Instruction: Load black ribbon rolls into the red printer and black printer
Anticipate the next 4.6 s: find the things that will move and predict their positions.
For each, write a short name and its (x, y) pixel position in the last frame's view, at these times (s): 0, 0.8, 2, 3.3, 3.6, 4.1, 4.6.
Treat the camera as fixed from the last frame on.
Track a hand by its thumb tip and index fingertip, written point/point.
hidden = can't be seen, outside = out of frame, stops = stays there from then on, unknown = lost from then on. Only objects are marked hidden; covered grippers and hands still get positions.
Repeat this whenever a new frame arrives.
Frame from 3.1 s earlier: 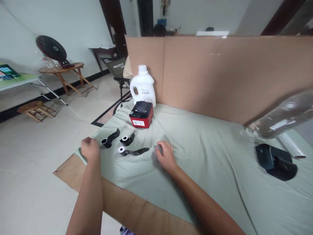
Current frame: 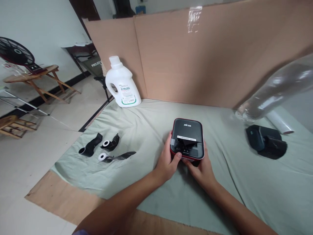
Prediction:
black ribbon roll with white core: hidden hidden (188, 145) (82, 139) (89, 138) (96, 151) (97, 151)
left hand: (180, 152)/(172, 132) (173, 141)/(175, 130) (192, 133)/(194, 135) (87, 137)/(86, 140) (96, 139)/(90, 133) (100, 153)/(96, 147) (103, 165)/(104, 155)

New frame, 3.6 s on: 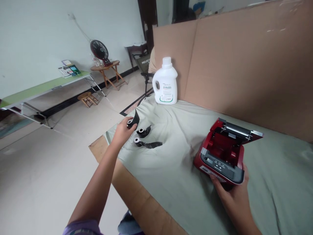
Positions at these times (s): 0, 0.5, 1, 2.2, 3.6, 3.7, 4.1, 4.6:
red printer with black lid: (224, 155) (223, 156) (224, 156) (227, 144) (223, 155) (222, 155) stops
black ribbon roll with white core: (139, 142) (139, 142) (138, 141) (229, 158) hidden hidden hidden hidden
black ribbon roll with white core: (132, 122) (133, 134) stops
left hand: (136, 124)/(133, 119) (135, 136)/(133, 131) (136, 147)/(138, 140) (230, 176)/(224, 147) (223, 185)/(224, 185) (222, 185)/(224, 186) (210, 148)/(205, 145) (210, 149)/(205, 142)
right hand: (211, 173)/(237, 156) (211, 173)/(239, 156) (209, 173)/(237, 156) (236, 154)/(228, 155) (247, 155)/(245, 155) (243, 159)/(245, 150) (239, 162)/(241, 147) (237, 164)/(241, 147)

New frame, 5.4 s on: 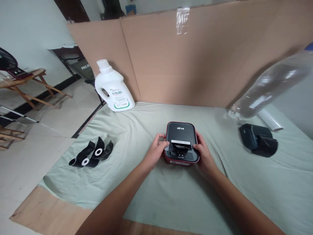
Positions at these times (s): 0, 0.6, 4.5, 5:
red printer with black lid: (181, 143) (181, 144) (119, 117) (119, 117)

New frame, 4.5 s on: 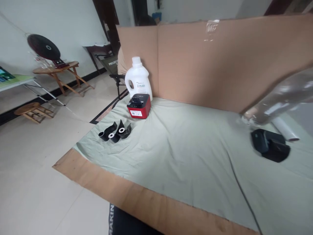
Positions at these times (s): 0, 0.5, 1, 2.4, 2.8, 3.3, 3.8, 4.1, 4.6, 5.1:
small black printer: (270, 145) (270, 145) (269, 145) (195, 140) stops

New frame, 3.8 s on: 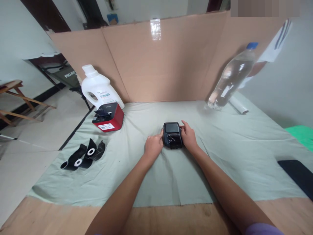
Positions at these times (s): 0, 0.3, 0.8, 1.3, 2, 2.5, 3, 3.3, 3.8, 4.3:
black ribbon roll with white core: hidden hidden hidden (172, 130) (173, 129) (173, 129) (104, 157) (97, 162) stops
left hand: (160, 139)/(163, 130) (160, 136)/(164, 130) (161, 135)/(164, 128) (160, 127)/(165, 118) (170, 127)/(173, 126) (172, 127)/(176, 124) (108, 157)/(103, 158) (104, 162)/(98, 165) (88, 164)/(84, 161) (64, 164)/(66, 162)

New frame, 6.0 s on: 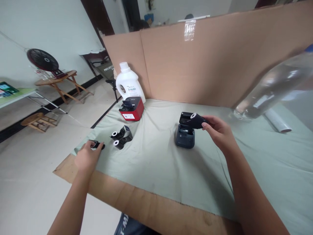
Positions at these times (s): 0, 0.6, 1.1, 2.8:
black ribbon roll with white core: (197, 121) (189, 127) (187, 135) (186, 141)
right hand: (201, 123)/(199, 119) (196, 128)/(191, 127) (190, 129)/(187, 126) (190, 126)/(188, 124)

